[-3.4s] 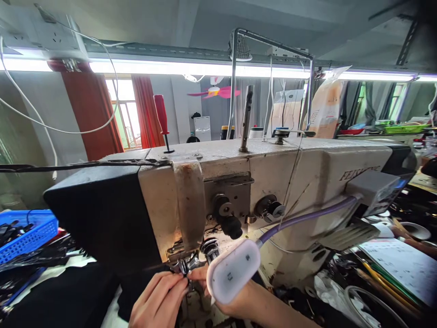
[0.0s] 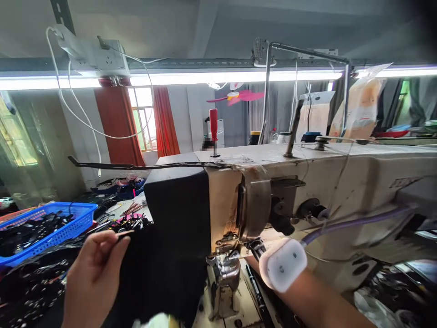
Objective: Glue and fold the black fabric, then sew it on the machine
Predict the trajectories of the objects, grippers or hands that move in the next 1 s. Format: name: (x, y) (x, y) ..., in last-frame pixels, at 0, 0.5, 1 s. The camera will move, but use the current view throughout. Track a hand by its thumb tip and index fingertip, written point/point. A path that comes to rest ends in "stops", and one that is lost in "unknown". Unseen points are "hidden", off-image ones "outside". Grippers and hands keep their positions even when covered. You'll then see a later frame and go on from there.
black fabric piece: (174, 292) (179, 279) (177, 286)
left hand: (131, 240)/(120, 243) (167, 307)/(176, 302) (156, 270)/(159, 273)

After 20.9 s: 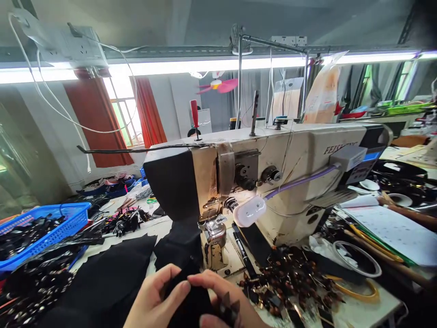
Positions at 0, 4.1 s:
black fabric piece: (189, 299) (189, 250)
right hand: (204, 317)/(189, 284) (226, 243)/(224, 245)

